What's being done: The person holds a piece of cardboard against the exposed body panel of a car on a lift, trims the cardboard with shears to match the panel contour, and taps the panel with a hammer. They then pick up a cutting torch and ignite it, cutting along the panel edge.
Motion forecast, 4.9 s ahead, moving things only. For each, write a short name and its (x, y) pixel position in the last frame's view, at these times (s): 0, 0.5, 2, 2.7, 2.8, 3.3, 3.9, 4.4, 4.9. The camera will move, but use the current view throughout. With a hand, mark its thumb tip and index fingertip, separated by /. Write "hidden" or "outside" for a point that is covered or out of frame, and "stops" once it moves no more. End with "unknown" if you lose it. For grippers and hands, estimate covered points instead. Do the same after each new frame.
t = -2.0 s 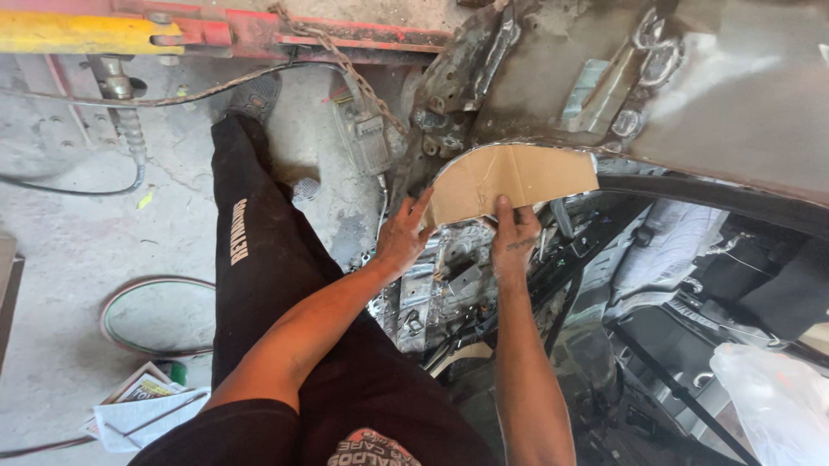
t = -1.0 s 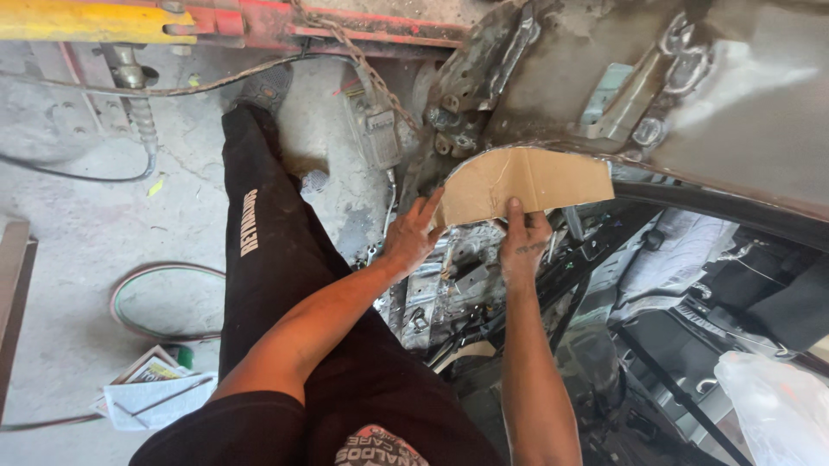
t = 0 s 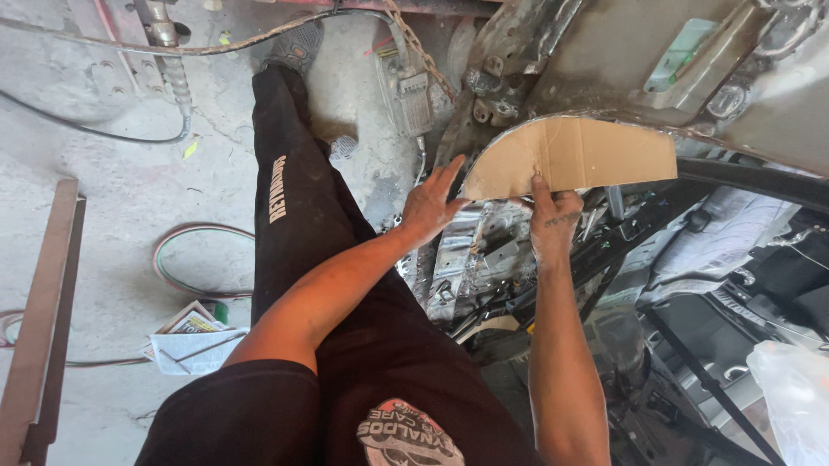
curved cardboard template: (567, 155) (568, 156) (549, 166) (541, 163) (540, 164) (534, 166) (550, 165) (553, 170) (547, 175)
left hand: (465, 203)/(459, 156) (473, 206)/(464, 167) (249, 118)/(229, 96) (277, 77)/(260, 55) (262, 75)/(243, 55) (280, 62)/(259, 42) (393, 79)/(395, 66) (381, 148)/(386, 140) (446, 153)/(460, 122)
right hand: (539, 176)/(529, 169) (539, 177)/(530, 169) (522, 181)/(517, 177) (519, 179)/(507, 180) (518, 178)/(507, 178) (509, 179)/(501, 185) (522, 180)/(517, 174) (527, 182)/(522, 176) (521, 184)/(514, 183)

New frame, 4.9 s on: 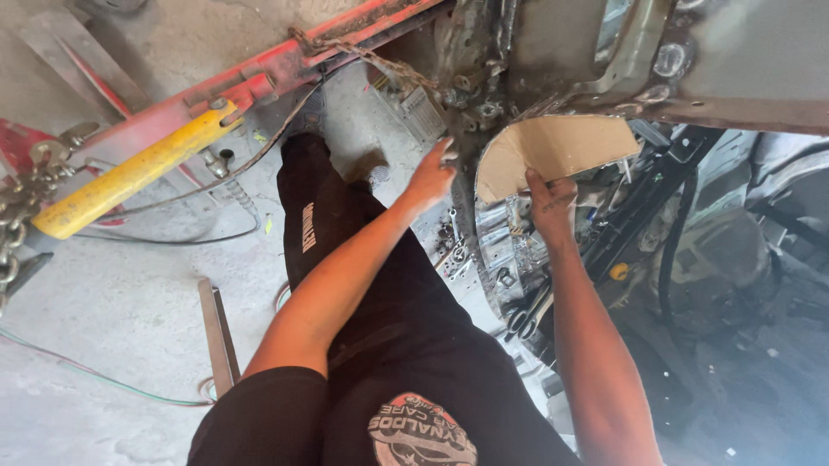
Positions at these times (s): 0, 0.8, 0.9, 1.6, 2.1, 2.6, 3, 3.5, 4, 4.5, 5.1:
curved cardboard template: (553, 150) (568, 146) (567, 146) (532, 146) (558, 204) (514, 331) (493, 366) (481, 372) (510, 382) (566, 314) (586, 307)
yellow-handled hammer: hidden hidden hidden hidden hidden hidden (560, 314) (560, 314) (508, 268) (432, 202) (438, 148)
dark metal shears: (528, 317) (528, 317) (528, 317) (528, 317) (528, 317) (525, 312) (522, 309) (495, 271) (507, 275) (520, 280) (520, 280)
left hand: (454, 168)/(456, 134) (534, 148)/(554, 95) (531, 152)/(552, 102) (426, 142)/(434, 113) (435, 209)/(447, 194) (507, 244)/(505, 239) (531, 302)/(530, 281) (512, 277)/(530, 271) (530, 302)/(532, 288) (425, 202)/(418, 180) (433, 150)/(433, 134)
right hand: (531, 169)/(526, 168) (523, 175)/(518, 177) (524, 174)/(518, 175) (516, 168)/(513, 180) (539, 223)/(535, 227) (501, 339)/(497, 332) (485, 372)/(479, 362) (472, 376)/(469, 367) (498, 384)/(500, 375) (548, 324)/(546, 314) (560, 311)/(562, 300)

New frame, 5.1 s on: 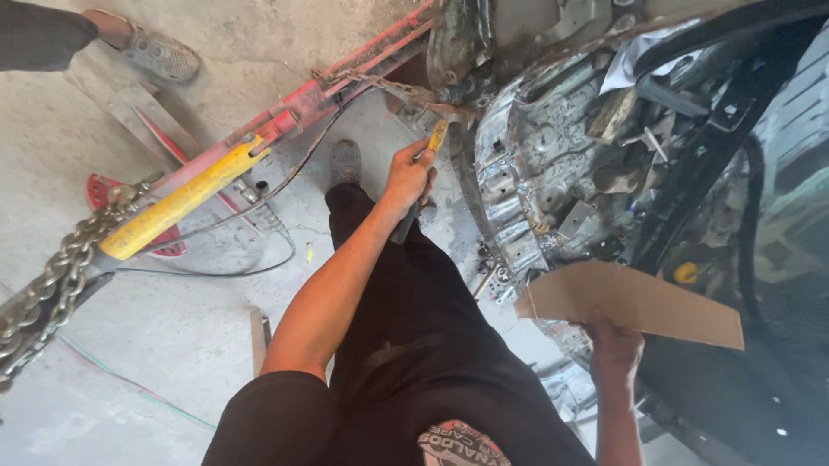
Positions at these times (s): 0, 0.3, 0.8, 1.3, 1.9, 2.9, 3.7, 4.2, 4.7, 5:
curved cardboard template: (627, 302) (582, 178) (564, 121) (564, 123) (567, 121) (572, 128) (571, 142) (580, 151) (574, 135) (576, 138)
yellow-handled hammer: (434, 144) (426, 150) (359, 192) (364, 188) (366, 187) (443, 155) (448, 156) (445, 165) (424, 157) (437, 140)
left hand: (432, 149)/(434, 135) (423, 157)/(429, 144) (363, 199)/(365, 189) (369, 195)/(374, 186) (370, 197)/(374, 189) (444, 161)/(453, 152) (450, 161)/(457, 149) (433, 163)/(440, 151) (425, 164)/(433, 154) (436, 149)/(448, 141)
right hand: (595, 308)/(599, 296) (555, 200)/(559, 190) (539, 144)/(537, 140) (543, 150)/(539, 147) (549, 142)/(540, 145) (558, 146)/(548, 149) (555, 158)/(548, 160) (563, 167)/(556, 166) (556, 153)/(550, 152) (557, 154)/(550, 155)

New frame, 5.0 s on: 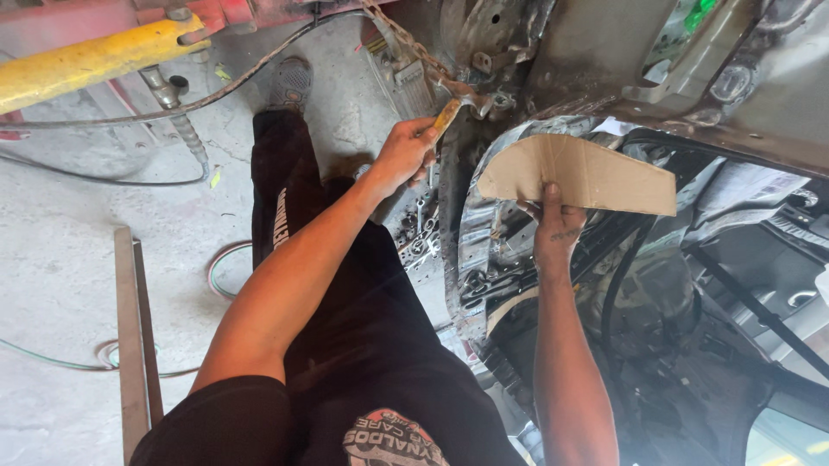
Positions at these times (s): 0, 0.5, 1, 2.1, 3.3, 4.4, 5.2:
yellow-handled hammer: (442, 123) (445, 121) (367, 91) (375, 155) (393, 160) (460, 163) (461, 162)
left hand: (435, 130)/(447, 125) (442, 133)/(452, 122) (368, 95)/(375, 90) (375, 161)/(382, 161) (395, 166)/(400, 163) (482, 190)/(464, 172) (481, 187)/(466, 171)
right hand: (555, 185)/(543, 179) (554, 190)/(542, 183) (554, 194)/(542, 187) (558, 174)/(546, 170) (557, 174)/(543, 172) (573, 175)/(548, 168) (565, 175)/(545, 170)

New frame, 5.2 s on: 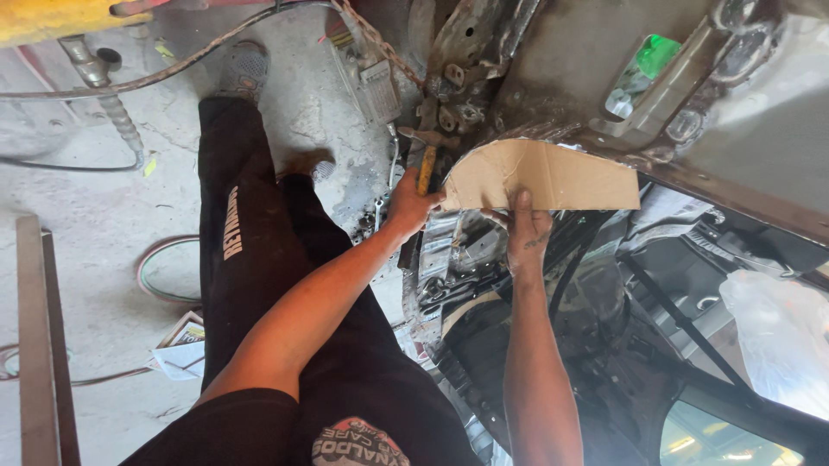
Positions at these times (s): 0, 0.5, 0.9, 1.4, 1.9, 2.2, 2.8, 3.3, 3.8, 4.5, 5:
curved cardboard template: (538, 177) (542, 178) (541, 178) (554, 209) (534, 223) (528, 226) (520, 234) (520, 235) (522, 235) (533, 172) (541, 168)
yellow-handled hammer: (426, 170) (428, 168) (427, 165) (460, 212) (462, 173) (482, 217) (458, 166) (465, 220) (462, 210) (389, 161) (379, 178)
left hand: (445, 196)/(430, 178) (447, 195)/(431, 178) (437, 188)/(426, 170) (434, 233)/(457, 198) (428, 204)/(465, 167) (442, 228)/(483, 207) (417, 190)/(459, 167) (424, 216)/(466, 203) (422, 216)/(463, 199) (376, 183)/(381, 153) (371, 196)/(372, 171)
right hand: (528, 193)/(509, 185) (532, 191)/(511, 184) (531, 189)/(511, 183) (542, 219)/(525, 211) (524, 232)/(511, 222) (516, 234)/(495, 234) (513, 242)/(499, 232) (512, 242)/(499, 231) (513, 245)/(498, 231) (516, 185)/(494, 185) (526, 184)/(508, 179)

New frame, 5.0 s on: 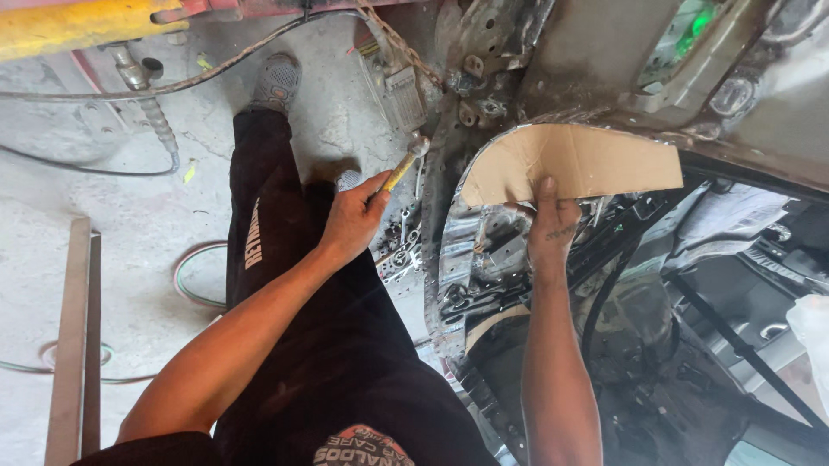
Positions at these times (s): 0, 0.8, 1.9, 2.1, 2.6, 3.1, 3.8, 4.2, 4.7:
yellow-handled hammer: (396, 175) (397, 171) (403, 169) (402, 166) (399, 166) (413, 158) (436, 127) (446, 141) (461, 120)
left hand: (388, 193)/(389, 169) (392, 189)/(393, 167) (398, 190)/(398, 168) (396, 188)/(396, 167) (393, 187)/(394, 165) (405, 177)/(415, 162) (430, 141)/(447, 142) (433, 151)/(450, 155) (450, 134)/(465, 134)

